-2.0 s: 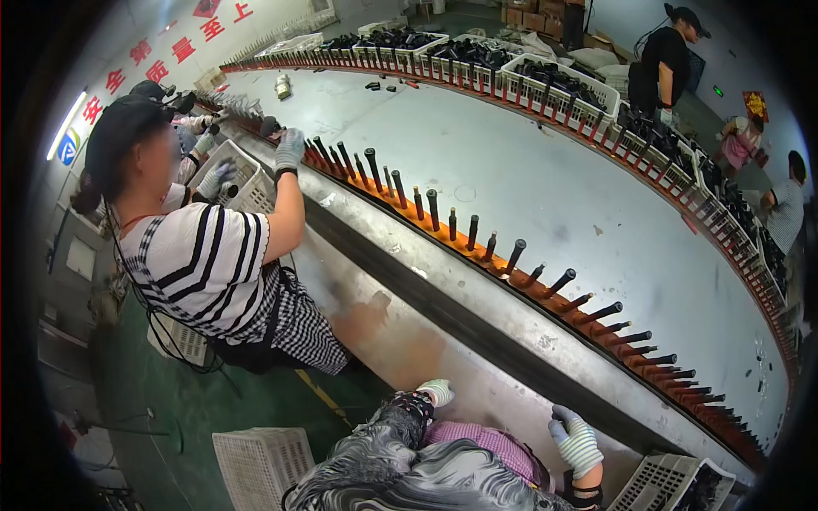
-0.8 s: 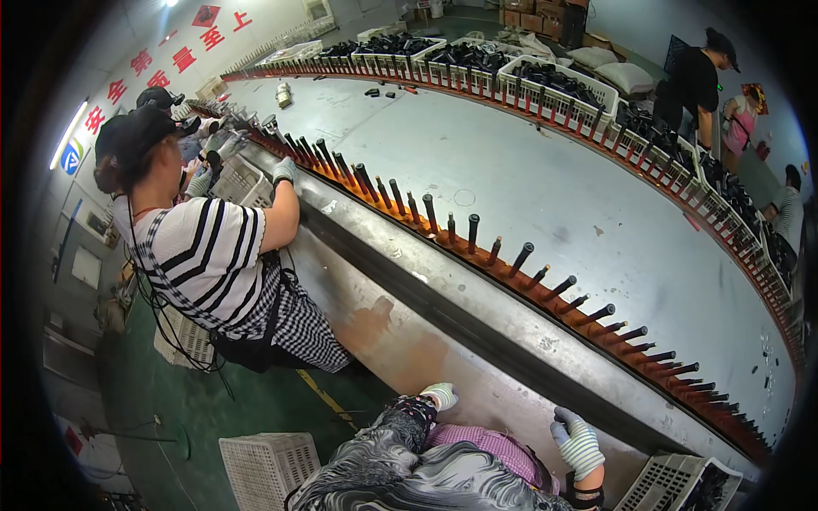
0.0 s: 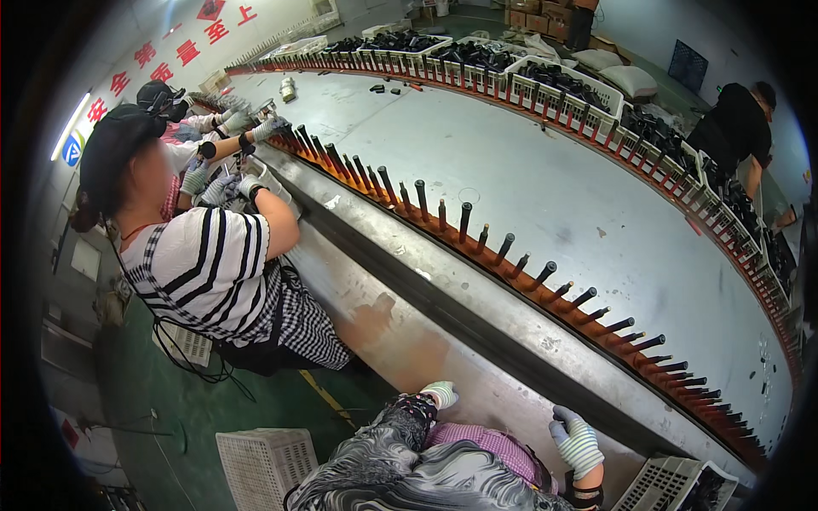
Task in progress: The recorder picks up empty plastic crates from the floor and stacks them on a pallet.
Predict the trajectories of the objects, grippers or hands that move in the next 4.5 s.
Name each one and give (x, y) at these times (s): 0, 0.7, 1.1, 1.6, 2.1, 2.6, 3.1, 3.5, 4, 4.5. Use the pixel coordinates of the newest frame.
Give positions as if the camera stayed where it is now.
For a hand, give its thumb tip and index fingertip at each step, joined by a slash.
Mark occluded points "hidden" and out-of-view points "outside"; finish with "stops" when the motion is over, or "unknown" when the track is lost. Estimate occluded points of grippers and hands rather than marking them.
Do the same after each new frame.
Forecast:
right hand: (557, 425)/(561, 411) (555, 425)/(560, 411) (552, 435)/(557, 420) (539, 463)/(546, 447) outside outside outside outside outside outside

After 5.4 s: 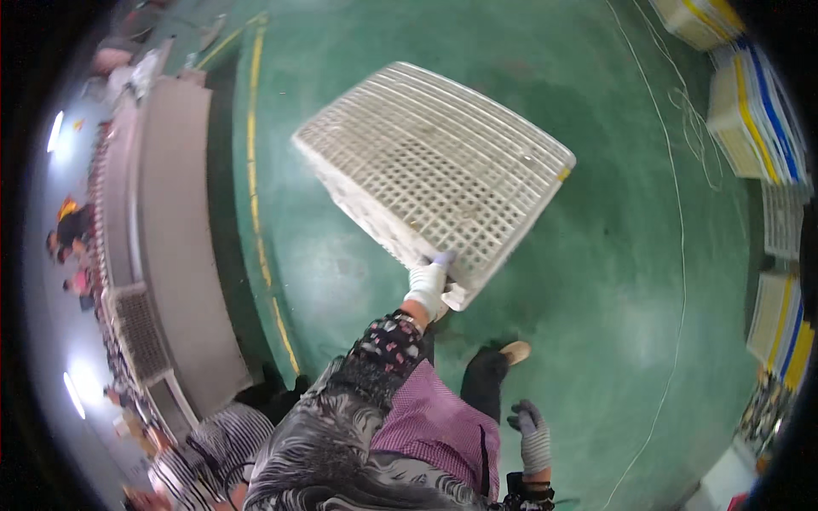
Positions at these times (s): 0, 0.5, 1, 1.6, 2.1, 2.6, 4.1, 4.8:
white slotted plastic crate: (428, 176) (567, 269) (687, 306) (746, 341) (791, 313) (807, 295) hidden hidden
left hand: (452, 253)/(447, 254) (687, 328)/(682, 337) (761, 354)/(756, 359) (769, 268)/(767, 276) (808, 282)/(805, 284) unknown
right hand: (522, 412)/(520, 403) (660, 394)/(646, 393) (719, 432)/(718, 424) (771, 376)/(768, 376) unknown

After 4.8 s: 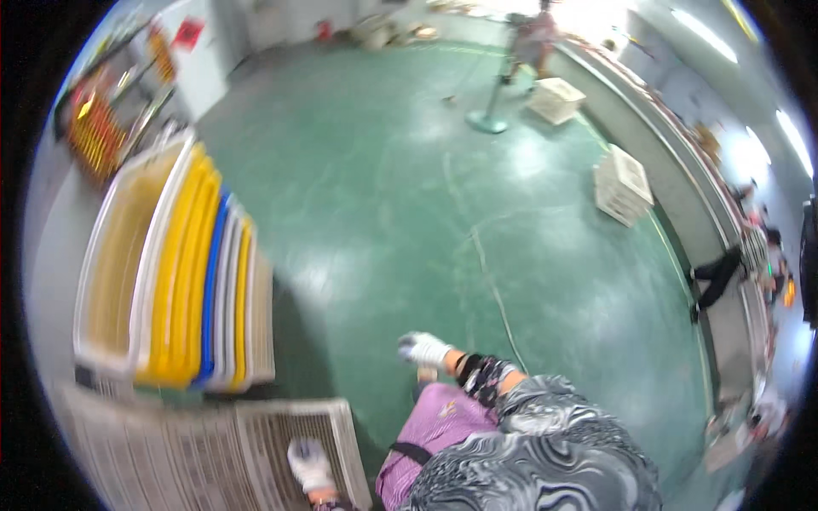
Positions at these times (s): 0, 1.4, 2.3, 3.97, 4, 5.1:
white slotted plastic crate: (622, 185) (622, 185) (622, 185) (671, 222) (674, 228) (693, 314)
left hand: (296, 437)/(302, 436) (650, 120)/(650, 123) (696, 144)/(695, 147) (669, 229)/(671, 228) (671, 233)/(673, 232) (696, 306)/(697, 306)
right hand: (408, 350)/(407, 342) (671, 217)/(669, 219) (706, 201)/(704, 202) (677, 252)/(676, 254) (678, 256)/(677, 257) (682, 316)/(681, 319)

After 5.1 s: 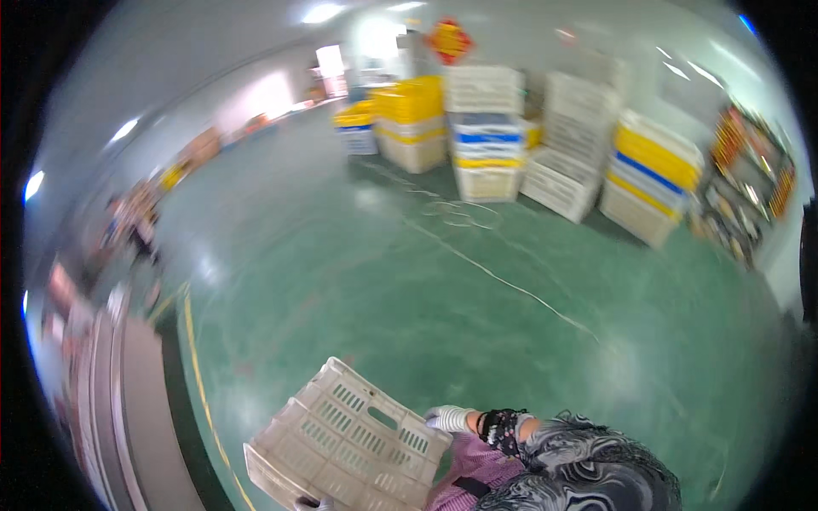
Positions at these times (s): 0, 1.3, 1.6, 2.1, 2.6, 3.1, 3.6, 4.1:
white slotted plastic crate: (348, 447) (592, 131) (598, 117) (588, 100) (582, 87) (582, 86) (582, 96) (575, 91)
left hand: (331, 495)/(317, 497) (563, 101)/(562, 99) (578, 93)/(577, 92) (574, 85)/(574, 86) (570, 79)/(569, 79) (573, 81)/(573, 81) (566, 94)/(565, 95) (558, 88)/(558, 88)
right hand: (431, 421)/(429, 416) (611, 118)/(611, 123) (617, 108)/(617, 112) (602, 93)/(602, 95) (591, 74)/(591, 74) (574, 80)/(576, 82) (593, 100)/(595, 104) (583, 100)/(583, 103)

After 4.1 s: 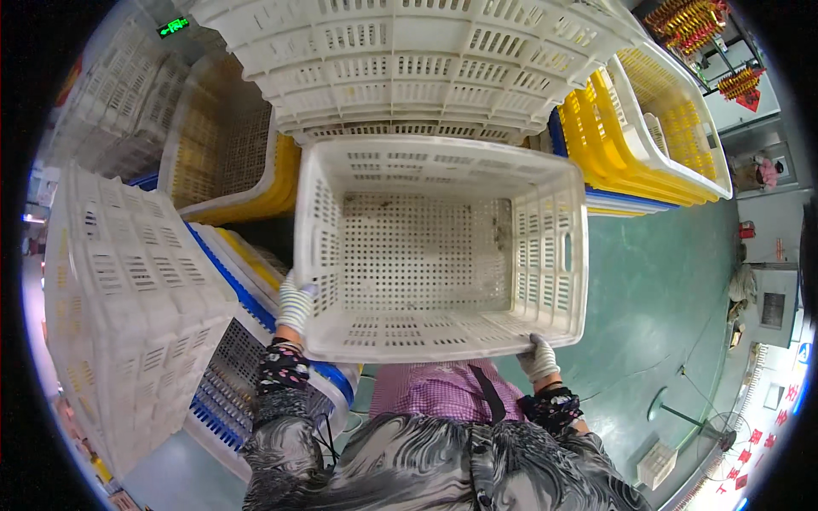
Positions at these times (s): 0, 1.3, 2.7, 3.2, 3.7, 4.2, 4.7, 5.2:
white slotted plastic crate: (441, 249) (489, 210) stops
left hand: (314, 286)/(307, 268) (650, 286)/(655, 267) (724, 363)/(722, 357) (719, 374)/(718, 368) (732, 348)/(729, 342) (737, 350)/(734, 348) (723, 366)/(720, 362) (731, 339)/(727, 336)
right hand: (535, 332)/(529, 329) (642, 405)/(633, 405) (674, 445)/(666, 446) (688, 445)/(683, 446) (694, 431)/(691, 431) (678, 421)/(678, 419) (718, 419)/(717, 417) (720, 388)/(718, 387)

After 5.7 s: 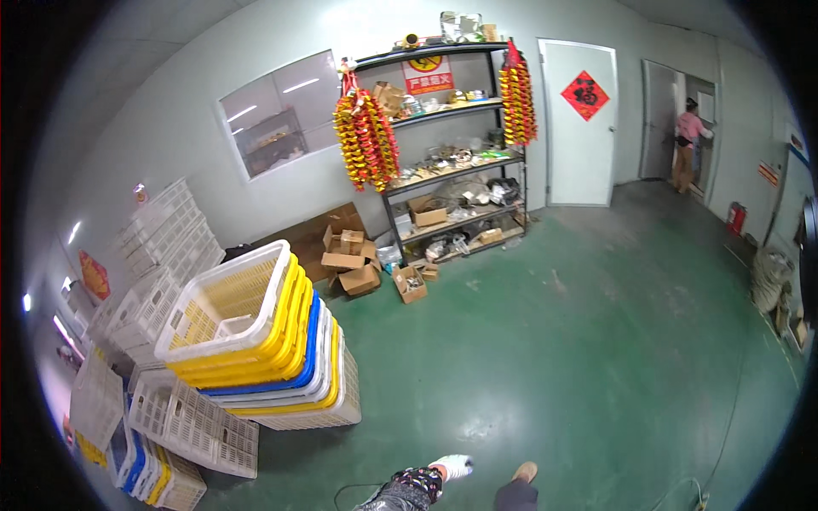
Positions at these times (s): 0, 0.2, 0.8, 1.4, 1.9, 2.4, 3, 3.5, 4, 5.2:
left hand: (474, 468)/(474, 462) (449, 443)/(447, 440) (466, 345)/(464, 352) (486, 243)/(484, 247) (466, 267)/(463, 273) (531, 240)/(530, 243) (657, 289)/(658, 292) (704, 374)/(702, 377) outside unknown
right hand: outside (611, 480)/(614, 483) (607, 309)/(605, 315) (588, 264)/(591, 275) (589, 259)/(593, 269) (626, 292)/(624, 301) (620, 415)/(617, 419) (602, 458)/(599, 459) outside unknown

